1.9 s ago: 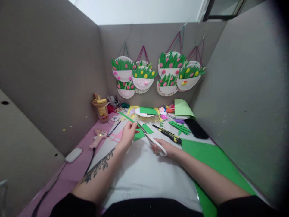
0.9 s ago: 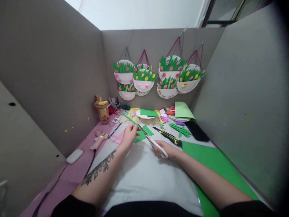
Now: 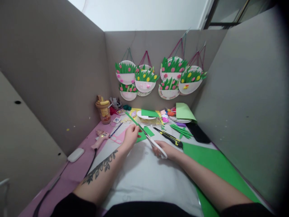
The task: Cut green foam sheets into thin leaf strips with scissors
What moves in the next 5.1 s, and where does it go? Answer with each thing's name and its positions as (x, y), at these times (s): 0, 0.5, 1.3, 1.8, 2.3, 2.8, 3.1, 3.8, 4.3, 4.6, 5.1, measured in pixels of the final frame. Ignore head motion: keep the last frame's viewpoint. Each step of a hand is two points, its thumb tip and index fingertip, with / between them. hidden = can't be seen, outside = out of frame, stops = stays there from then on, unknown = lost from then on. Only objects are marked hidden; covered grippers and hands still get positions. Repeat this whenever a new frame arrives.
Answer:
narrow green foam strip: (134, 121) (136, 122) (137, 123) (137, 123) (138, 125) (139, 125) (139, 125) (140, 126) (140, 127) stops

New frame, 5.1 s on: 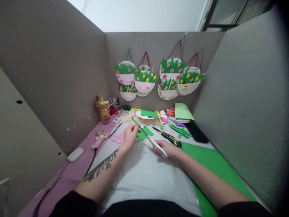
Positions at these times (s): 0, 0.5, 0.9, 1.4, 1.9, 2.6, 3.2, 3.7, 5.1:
narrow green foam strip: (140, 128) (141, 128) (142, 130) (142, 131) (143, 132) (145, 134) (146, 136) (146, 137) (148, 137)
right hand: (154, 151)/(155, 150) (154, 150)/(156, 150) (155, 152)/(156, 152) (156, 152)/(155, 152) (156, 152)/(156, 151) (155, 151)/(155, 152) (155, 151)/(155, 151) (155, 150)/(155, 150) (159, 142)/(161, 142)

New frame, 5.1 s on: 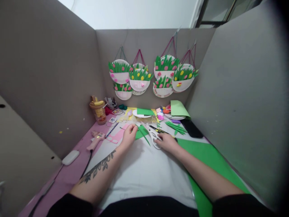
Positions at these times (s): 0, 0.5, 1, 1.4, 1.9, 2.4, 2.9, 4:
narrow green foam strip: (144, 136) (151, 147) (153, 148) (149, 139) (148, 139) (149, 141) (152, 144) (148, 138)
left hand: (137, 127)/(136, 130) (148, 134)/(145, 138) (151, 139)/(145, 141) (146, 135)/(142, 138) (142, 131)/(139, 134) (137, 128)/(136, 131) (152, 139)/(148, 140) (148, 135)/(143, 139)
right hand: (156, 140)/(158, 140) (150, 144)/(152, 148) (150, 142)/(153, 145) (150, 141)/(153, 144) (152, 139)/(152, 138) (150, 142)/(153, 147) (151, 142)/(153, 145) (151, 141)/(151, 142)

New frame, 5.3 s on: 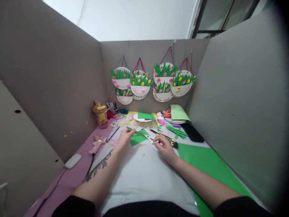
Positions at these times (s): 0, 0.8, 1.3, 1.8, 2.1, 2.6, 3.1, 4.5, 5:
narrow green foam strip: (151, 139) (148, 137) (147, 140) (150, 143) (148, 137) (176, 129) (174, 130) hidden hidden
right hand: (154, 142)/(154, 143) (153, 144)/(155, 147) (153, 144)/(154, 147) (153, 144)/(152, 147) (155, 141)/(156, 143) (180, 130)/(179, 130) (181, 136)/(178, 137) (178, 133)/(181, 128) (154, 149)/(149, 144)

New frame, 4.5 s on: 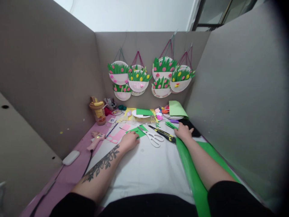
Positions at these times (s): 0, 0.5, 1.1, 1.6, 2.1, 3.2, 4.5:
white-handled scissors: (150, 136) (146, 134) (152, 131) (157, 130) stops
left hand: (139, 141)/(139, 139) (135, 138)/(135, 139) (130, 134)/(132, 132) (137, 138)/(137, 138) stops
right hand: (176, 129)/(179, 124) (153, 144)/(148, 140) (154, 140)/(152, 135) (152, 144)/(149, 140) (146, 139)/(144, 136) (146, 138)/(145, 138) (141, 137)/(140, 132)

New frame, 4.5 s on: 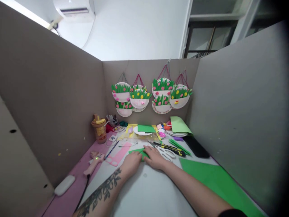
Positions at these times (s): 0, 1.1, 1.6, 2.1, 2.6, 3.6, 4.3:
left hand: (140, 158)/(141, 160) (139, 157)/(139, 159) (139, 157)/(139, 159) (136, 158)/(135, 159) (133, 159)/(133, 160) (137, 157)/(138, 159) (140, 160)/(144, 161)
right hand: (144, 158)/(142, 152) (147, 158)/(146, 160) (148, 155)/(149, 158) (149, 155)/(148, 157) (152, 156)/(152, 158) (147, 155)/(148, 156) (150, 154)/(148, 155)

